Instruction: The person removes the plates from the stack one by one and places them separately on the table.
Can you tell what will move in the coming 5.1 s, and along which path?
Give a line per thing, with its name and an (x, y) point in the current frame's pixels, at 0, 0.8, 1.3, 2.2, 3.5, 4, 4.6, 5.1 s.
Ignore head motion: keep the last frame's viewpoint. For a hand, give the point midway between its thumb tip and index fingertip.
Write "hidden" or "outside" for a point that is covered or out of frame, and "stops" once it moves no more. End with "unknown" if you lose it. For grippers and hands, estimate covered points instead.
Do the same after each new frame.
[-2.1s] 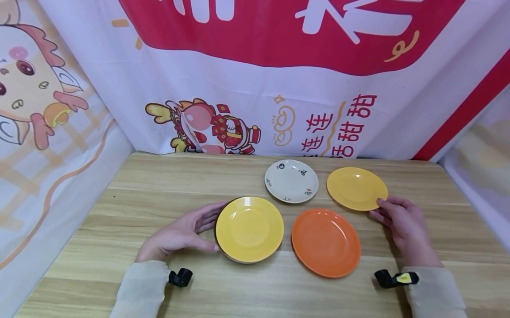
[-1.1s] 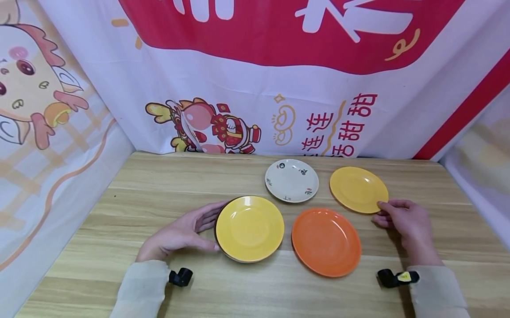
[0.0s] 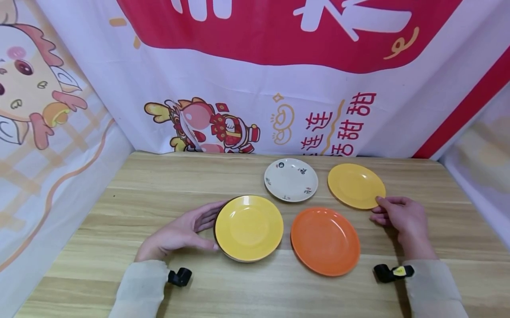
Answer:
plain yellow plate: (249, 228) (249, 228) (249, 228) (249, 228) (251, 228) (256, 228) (260, 226) (262, 224)
right hand: (377, 198) (380, 194) (367, 183) (283, 210) (273, 220) (278, 215) (281, 212) (282, 209)

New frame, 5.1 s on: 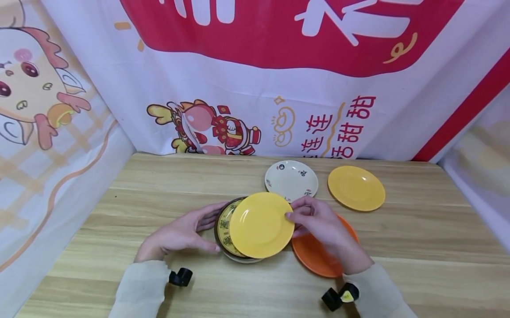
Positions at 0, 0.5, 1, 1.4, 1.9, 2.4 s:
plain yellow plate: (262, 225) (264, 222) (276, 217) (292, 217) (316, 219) (349, 223)
right hand: (283, 210) (285, 208) (300, 207) (315, 208) (340, 215) (374, 225)

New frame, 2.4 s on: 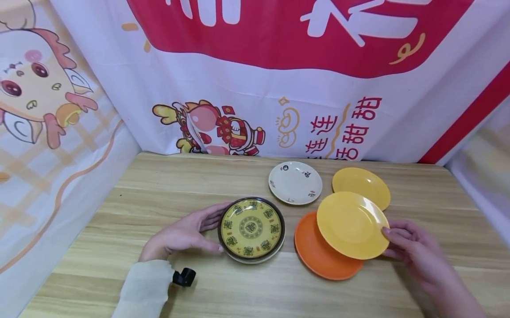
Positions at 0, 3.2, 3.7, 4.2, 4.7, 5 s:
plain yellow plate: (353, 225) hidden (412, 255) stops

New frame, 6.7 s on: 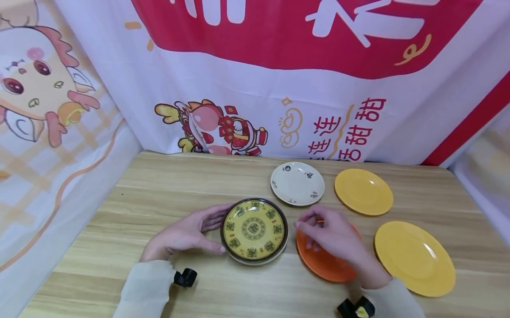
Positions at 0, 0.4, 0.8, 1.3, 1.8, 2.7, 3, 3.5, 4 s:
right hand: (293, 222) (281, 226) (279, 225) (279, 226) (280, 225) stops

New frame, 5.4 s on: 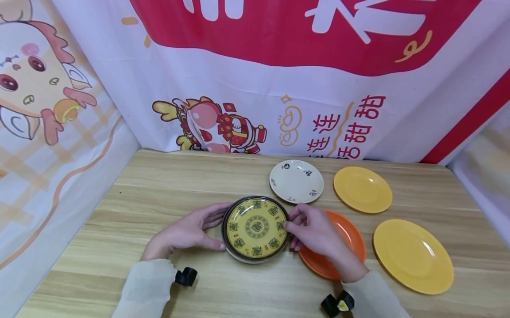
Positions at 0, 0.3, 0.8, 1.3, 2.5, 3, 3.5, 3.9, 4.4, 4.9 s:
yellow patterned plate with dark rim: (257, 227) (257, 227) (259, 227) (263, 225) (265, 225) (267, 222) (268, 221) (276, 219) (304, 206) (334, 192)
right hand: (281, 222) (281, 222) (283, 220) (285, 214) (287, 209) (289, 207) (291, 206) (298, 205) (329, 203) (356, 197)

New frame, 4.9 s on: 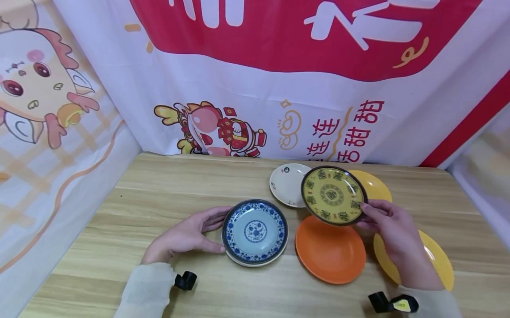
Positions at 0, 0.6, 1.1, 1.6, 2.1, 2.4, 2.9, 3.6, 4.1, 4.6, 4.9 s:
yellow patterned plate with dark rim: (334, 195) (367, 190) (400, 194) (425, 200) (431, 204) stops
right hand: (356, 200) (387, 204) (420, 209) (445, 216) (452, 221) (451, 221) (446, 220) (447, 220) (463, 209) (354, 197) (299, 222)

